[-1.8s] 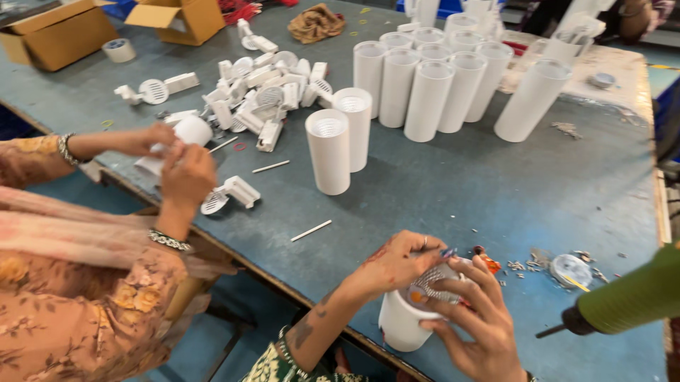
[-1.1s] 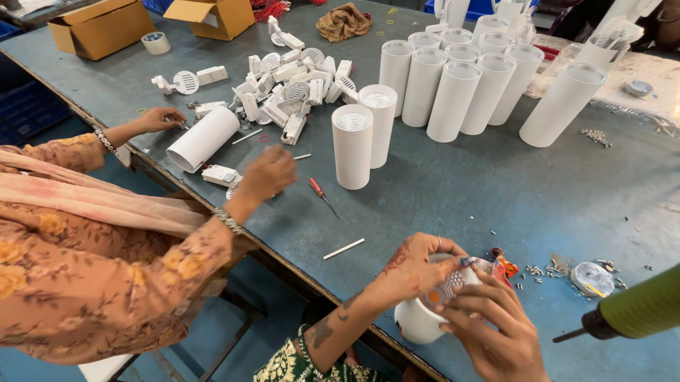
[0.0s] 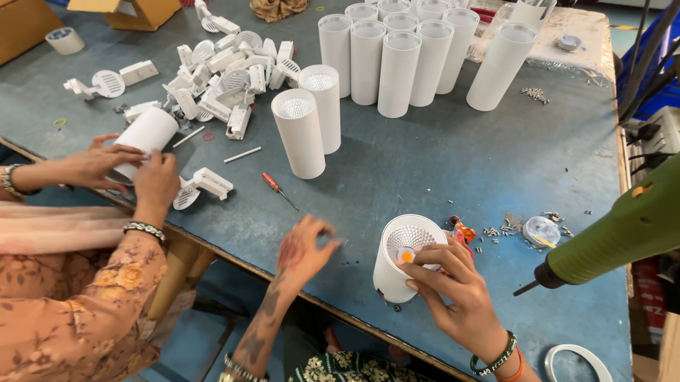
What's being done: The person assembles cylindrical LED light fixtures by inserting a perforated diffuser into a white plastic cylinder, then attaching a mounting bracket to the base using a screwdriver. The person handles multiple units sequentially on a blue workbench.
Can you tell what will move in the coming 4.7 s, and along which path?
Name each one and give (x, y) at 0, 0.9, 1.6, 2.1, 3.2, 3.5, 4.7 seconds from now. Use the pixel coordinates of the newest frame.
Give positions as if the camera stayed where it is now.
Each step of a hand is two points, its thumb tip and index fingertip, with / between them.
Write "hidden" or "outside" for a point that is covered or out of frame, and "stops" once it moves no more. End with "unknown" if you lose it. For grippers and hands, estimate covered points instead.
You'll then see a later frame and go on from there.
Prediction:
white cylindrical light housing: (402, 265) (402, 272) (405, 271) (397, 285) (397, 275) (401, 265) (403, 257)
perforated reflector diffuser: (412, 244) (418, 244) (421, 246) (406, 260) (406, 248) (408, 241) (410, 232)
left hand: (340, 241)/(331, 236) (413, 221)/(426, 215) (441, 228)/(430, 225) (432, 236)/(429, 230) (425, 223)/(424, 222) (401, 214)/(398, 211) (409, 206)/(407, 202)
right hand: (411, 286)/(405, 268) (403, 290)/(406, 266) (410, 284)/(399, 265) (393, 289)/(403, 284) (397, 284)/(397, 273) (442, 265)/(428, 253) (410, 276)/(416, 262)

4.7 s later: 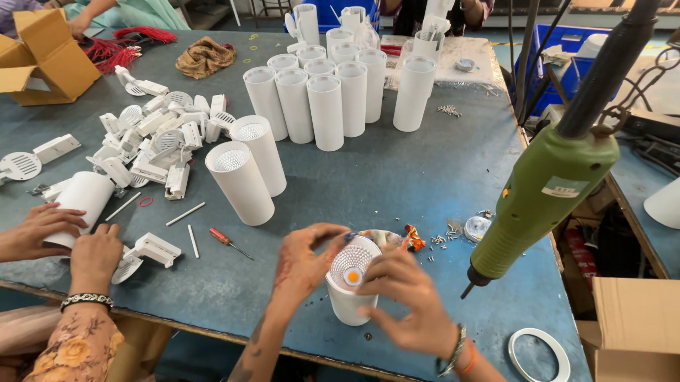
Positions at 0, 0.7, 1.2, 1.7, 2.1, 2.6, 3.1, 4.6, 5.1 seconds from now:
white cylindrical light housing: (353, 291) (316, 321) (328, 314) (308, 317) (321, 306) (328, 301) (314, 344) (301, 281) (311, 133)
perforated reflector diffuser: (355, 264) (328, 288) (335, 288) (321, 287) (322, 282) (330, 276) (331, 308) (305, 298) (316, 119)
left hand: (349, 239)/(348, 235) (353, 242)/(354, 242) (362, 247)/(364, 243) (365, 244)/(364, 240) (351, 254)/(353, 251) (363, 258)/(364, 254) (328, 259)/(336, 246) (369, 297)/(331, 255) (351, 173)/(314, 156)
right hand: (362, 308)/(364, 293) (355, 312)/(354, 300) (341, 319)/(351, 301) (352, 314)/(352, 301) (351, 328)/(359, 309) (344, 331)/(349, 324) (394, 293)/(402, 255) (393, 296)/(395, 271) (387, 298)/(390, 277)

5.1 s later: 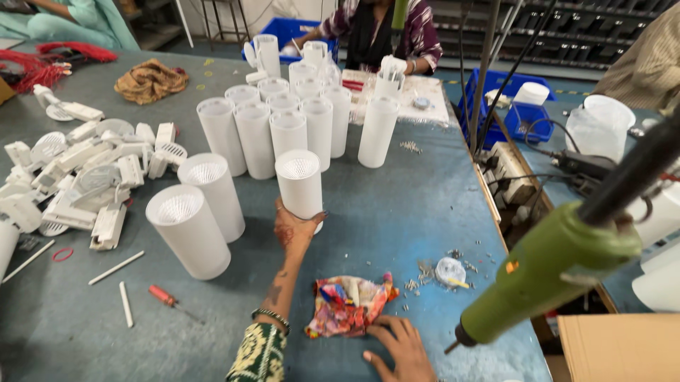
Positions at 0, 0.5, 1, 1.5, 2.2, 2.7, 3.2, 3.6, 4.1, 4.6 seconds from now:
white cylindrical light housing: (302, 191) (302, 175) (258, 201) (269, 222) stops
perforated reflector diffuser: (297, 166) (301, 154) (252, 178) (259, 178) stops
left hand: (325, 215)/(285, 196) (320, 203)/(283, 190) (284, 229)/(249, 217) (293, 276)/(278, 256) (281, 284)/(276, 273) outside/(343, 342) outside/(360, 351) outside/(360, 358) outside/(353, 362) outside/(355, 371)
right hand: (368, 356)/(370, 330) (372, 350)/(366, 338) (370, 360)/(371, 336) (383, 362)/(383, 338) outside outside/(405, 350) outside/(389, 357) outside/(402, 352) outside/(393, 352) outside/(381, 370)

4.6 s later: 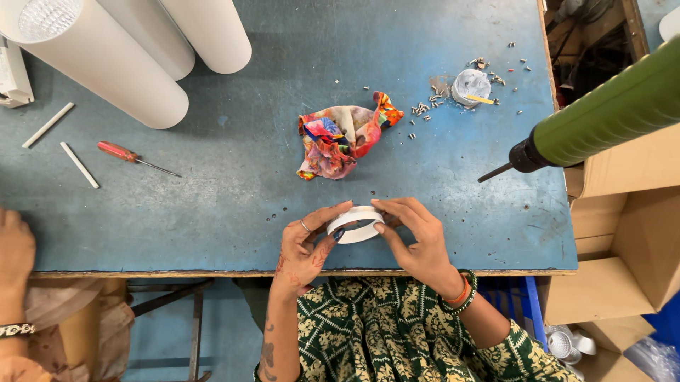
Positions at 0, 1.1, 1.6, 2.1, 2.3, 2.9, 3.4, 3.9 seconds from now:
white plastic ring: (355, 224) (351, 228) (328, 226) (324, 227) (322, 225) (309, 188) (313, 186) (303, 178)
left hand: (340, 237)/(347, 204) (331, 205)/(345, 197) (323, 202)/(327, 192) (323, 207)/(325, 196) (327, 211)/(330, 196) (298, 151)/(297, 137) (337, 204)/(316, 160) (313, 199)/(313, 162)
right hand: (379, 225)/(375, 201) (373, 230)/(372, 201) (354, 236)/(349, 206) (348, 246)/(341, 213) (350, 250)/(342, 217) (347, 265)/(342, 249) (346, 261)/(341, 248) (344, 259)/(341, 247)

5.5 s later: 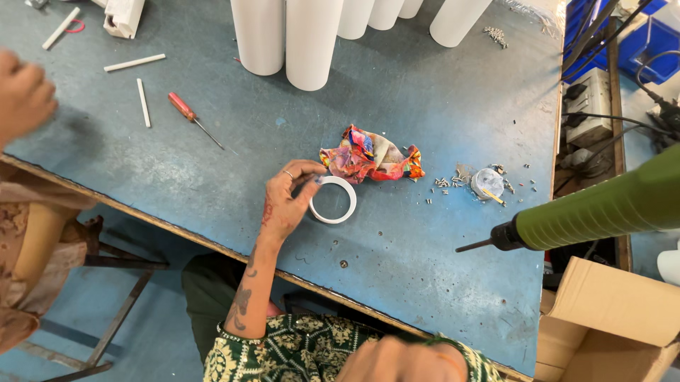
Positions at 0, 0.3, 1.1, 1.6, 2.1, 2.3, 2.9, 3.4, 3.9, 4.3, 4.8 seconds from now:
white plastic ring: (333, 199) (336, 204) (357, 235) (356, 237) (356, 241) (354, 240) (352, 238) (301, 202) (304, 203) (302, 202) (324, 205)
left hand: (322, 181)/(324, 171) (350, 240)/(354, 182) (364, 254)/(382, 220) (360, 254)/(387, 230) (361, 257)/(384, 228) (360, 260)/(382, 227) (361, 259)/(381, 223) (334, 212)/(308, 173) (327, 220)/(303, 167) (326, 213)/(288, 176) (339, 220)/(312, 176)
right hand: (416, 342)/(422, 356) (365, 269)/(369, 268) (374, 256)/(382, 225) (369, 262)/(385, 228) (372, 261)/(386, 227) (377, 257)/(385, 229) (368, 255)/(378, 227) (378, 249)/(376, 229) (369, 255)/(371, 235) (367, 254)/(369, 236) (366, 260)/(369, 240)

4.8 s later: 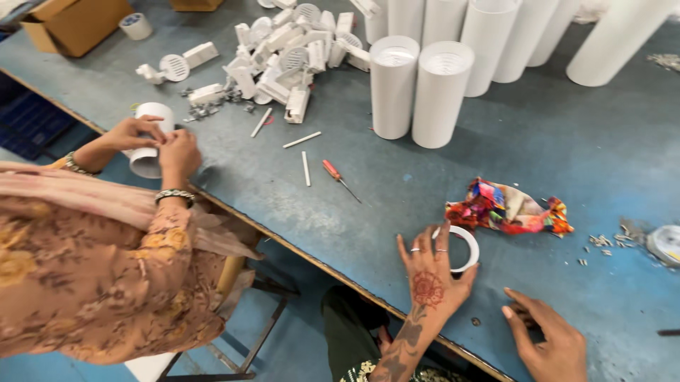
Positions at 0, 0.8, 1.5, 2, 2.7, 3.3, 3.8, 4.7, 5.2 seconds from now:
white plastic ring: (454, 249) (462, 256) (449, 257) (451, 257) (457, 258) (399, 238) stops
white cylinder with mounting bracket: (372, 16) (372, 16) (372, 16) (372, 16) (372, 16) (372, 16) (372, 16) (375, 30) outside
left hand: (474, 267)/(446, 222) (483, 276)/(465, 227) (475, 279)/(462, 231) (476, 280)/(465, 233) (363, 215)/(364, 194) (339, 155)/(339, 139) outside (374, 35)/(360, 17) (300, 15)/outside
right hand: (507, 313)/(510, 291) (495, 314)/(498, 293) (473, 317)/(479, 301) (469, 316)/(475, 299) (476, 317)/(478, 298) (499, 311)/(505, 295) (520, 266)/(530, 248) (511, 271)/(519, 257) (518, 323)/(527, 308)

